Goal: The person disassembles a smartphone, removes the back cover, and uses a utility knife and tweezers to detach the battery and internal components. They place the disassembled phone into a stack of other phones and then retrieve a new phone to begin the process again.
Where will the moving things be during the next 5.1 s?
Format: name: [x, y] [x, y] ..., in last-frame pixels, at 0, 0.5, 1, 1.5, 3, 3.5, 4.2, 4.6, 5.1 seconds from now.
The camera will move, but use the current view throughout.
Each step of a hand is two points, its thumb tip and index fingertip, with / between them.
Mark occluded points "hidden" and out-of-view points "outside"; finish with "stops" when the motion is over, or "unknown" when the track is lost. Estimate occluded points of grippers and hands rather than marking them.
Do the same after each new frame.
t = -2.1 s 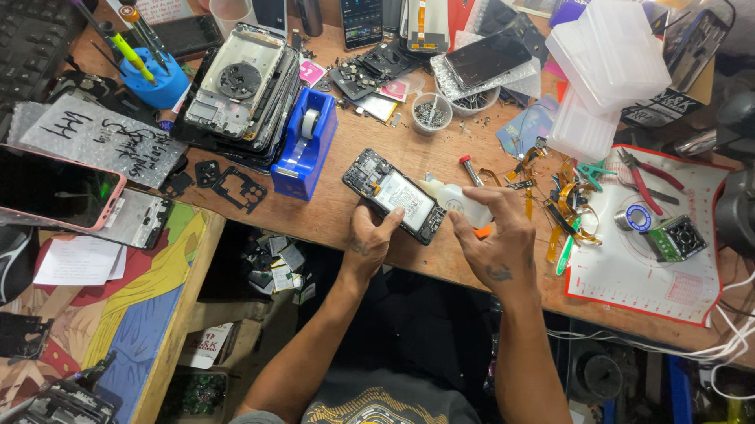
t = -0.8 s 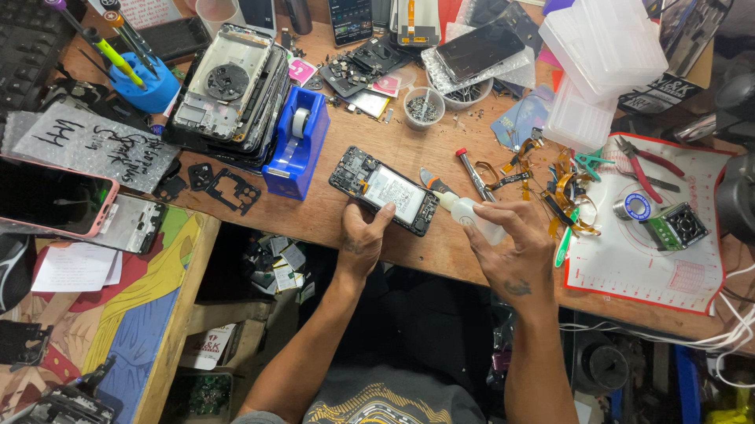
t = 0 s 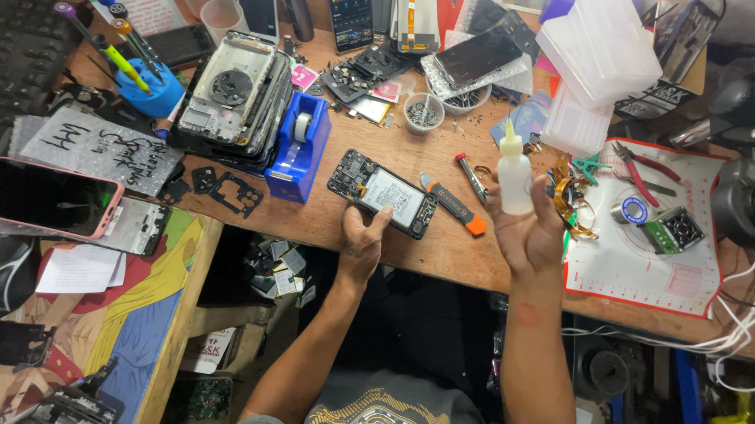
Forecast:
opened black smartphone: [383, 194] [380, 194] [379, 193] [379, 194] [396, 205] [390, 199] [379, 198] stops
flat gray phone battery: [393, 197] [391, 196] [389, 195] [388, 199] [402, 210] [395, 207] [384, 208] stops
small plastic squeeze bottle: [514, 175] [460, 142] [448, 150] stops
orange and black pry knife: [454, 206] [454, 206] [454, 206] [446, 208] [440, 201] [449, 205] [432, 220] [439, 225] [439, 223]
left hand: [389, 208]/[386, 196] [385, 207]/[386, 200] [382, 205]/[381, 199] [379, 204]/[383, 196] [398, 212]/[400, 202] [375, 199]/[393, 198] [363, 197]/[383, 206] [356, 196]/[380, 206] [356, 195]/[382, 205]
right hand: [545, 180]/[515, 167] [440, 154]/[457, 130] [462, 170]/[483, 157] [453, 221]/[461, 208] [462, 205]/[444, 187] [447, 209]/[445, 192] [427, 226]/[428, 204] [438, 230]/[436, 209] [437, 230]/[435, 208]

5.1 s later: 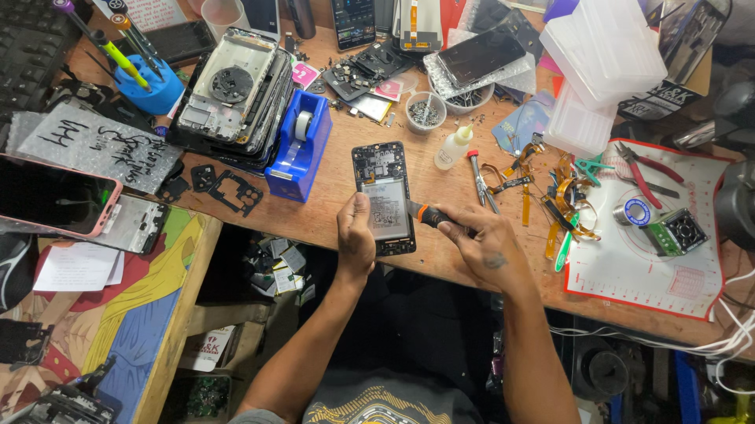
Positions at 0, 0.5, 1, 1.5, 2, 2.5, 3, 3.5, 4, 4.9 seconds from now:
opened black smartphone: [385, 199] [387, 203] [389, 201] [389, 202] [405, 200] [394, 201] stops
flat gray phone battery: [387, 208] [389, 213] [390, 211] [390, 213] [404, 207] [390, 205] [381, 202] stops
left hand: [359, 193]/[386, 203] [362, 194]/[387, 207] [364, 192]/[392, 199] [376, 192]/[394, 201] [442, 233]/[398, 193] [416, 219]/[391, 190] [401, 214]/[384, 188] stops
right hand: [441, 228]/[438, 206] [445, 231]/[442, 212] [435, 228]/[436, 209] [432, 227]/[428, 216] [430, 229]/[435, 212] [443, 217]/[444, 206] [522, 233]/[536, 225] [589, 270]/[602, 267] [586, 269]/[598, 264] [570, 246]/[587, 240]

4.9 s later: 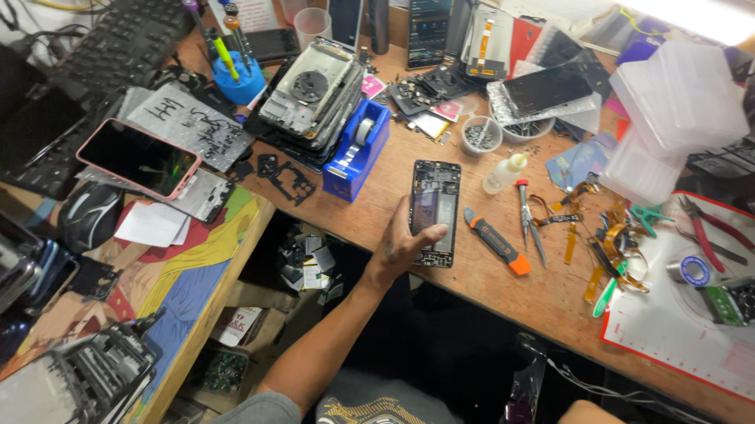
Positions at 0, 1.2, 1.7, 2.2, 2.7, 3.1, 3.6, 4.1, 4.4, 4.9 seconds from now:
opened black smartphone: [434, 213] [425, 210] [420, 205] stops
flat gray phone battery: [425, 214] [463, 216] [464, 214] [436, 228] [426, 217] [427, 217] [315, 260] hidden hidden hidden
left hand: [443, 228]/[433, 202] [421, 208]/[425, 197] [414, 205]/[405, 190] [419, 227]/[421, 226] [409, 215]/[407, 221] [406, 225]/[410, 222] [302, 246]/[311, 253] [286, 269]/[282, 275] [298, 268]/[294, 272] [368, 262]/[371, 253]
right hand: [612, 283]/[632, 279] [467, 237]/[480, 211] [466, 238]/[474, 222] [447, 245]/[450, 239] [437, 240]/[437, 234] [433, 238]/[432, 229] [464, 234]/[465, 226] [460, 239]/[464, 232] [446, 240]/[454, 231] [445, 227]/[453, 216]

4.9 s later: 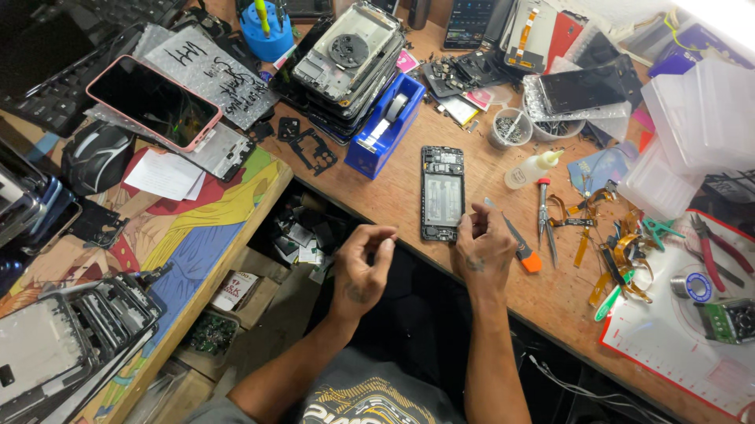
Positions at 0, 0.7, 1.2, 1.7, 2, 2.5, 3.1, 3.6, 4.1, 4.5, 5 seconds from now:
opened black smartphone: [442, 194] [440, 204] [440, 204] [432, 201] [432, 201] [432, 201] [432, 201] [432, 201] [433, 206] [433, 212] [441, 221]
orange and black pry knife: [518, 241] [518, 241] [518, 241] [518, 241] [518, 241] [518, 241] [518, 241] [518, 241] [518, 241] [512, 231] [503, 221]
left hand: [388, 240]/[391, 230] [429, 176]/[435, 176] [431, 168]/[432, 164] [464, 213]/[460, 207] [445, 196]/[445, 189] [416, 182]/[414, 172] [417, 179]/[418, 173] [417, 182]/[416, 172] [415, 190]/[427, 167] [439, 207]/[437, 162] [438, 212]/[432, 166]
right hand: [467, 216]/[476, 206] [473, 221]/[478, 214] [468, 222]/[472, 217] [463, 225]/[470, 209] [466, 222]/[470, 217] [460, 145]/[460, 140] [481, 331]/[485, 322] [479, 281]/[501, 279] [518, 287]/[524, 277] [507, 231]/[517, 224] [494, 275]/[500, 221]

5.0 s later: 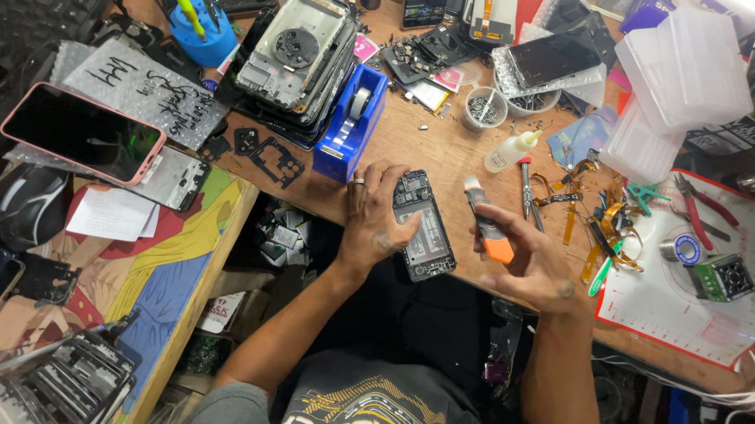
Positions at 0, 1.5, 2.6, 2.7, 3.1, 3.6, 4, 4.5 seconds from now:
orange and black pry knife: [487, 220] [457, 176] [469, 182] [477, 184] [466, 191] [446, 182] [437, 182] [418, 174]
right hand: [484, 280]/[483, 221] [435, 174]/[441, 180] [448, 180]/[445, 192] [450, 190]/[452, 183] [441, 197]/[442, 189] [429, 197]/[438, 196] [445, 202]/[441, 197] [425, 190]/[434, 181]

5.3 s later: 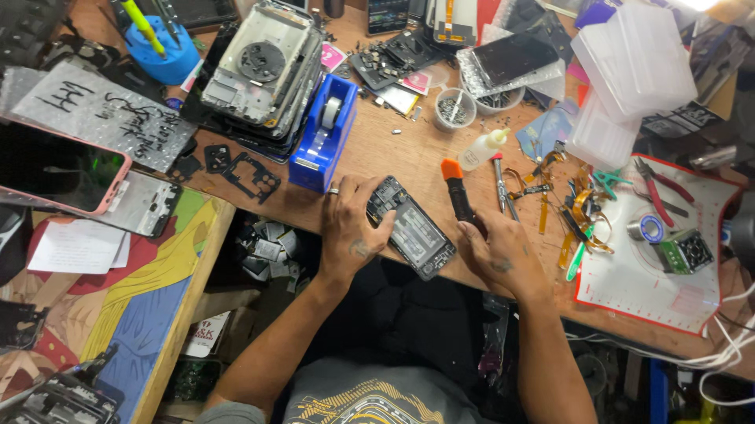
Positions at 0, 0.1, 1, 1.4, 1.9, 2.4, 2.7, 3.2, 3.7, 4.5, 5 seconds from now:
opened black smartphone: [410, 228] [410, 228] [416, 226] [415, 222] [413, 222] [413, 222] [413, 222] [415, 222] [412, 221] [420, 221] [422, 216]
metal tweezers: [510, 204] [510, 204] [512, 196] [512, 196] [528, 266] [504, 288] [500, 295] [524, 288] [547, 290] [564, 290] [599, 294]
left hand: [392, 215]/[381, 178] [395, 214]/[383, 178] [403, 216]/[383, 183] [399, 212]/[378, 184] [425, 253]/[423, 246] [426, 253]/[421, 250] [426, 252]/[422, 250] [430, 254]/[429, 247] [440, 253]/[438, 253] [473, 257]/[479, 245] [485, 235]/[488, 232]
right hand: [462, 224]/[468, 221] [464, 224]/[472, 228] [517, 217]/[521, 211] [523, 221]/[528, 210] [485, 252]/[496, 246] [455, 272]/[468, 265] [453, 274]/[464, 269] [481, 265]/[489, 263] [499, 270]/[506, 265] [511, 273]/[519, 267] [547, 276]/[551, 271]

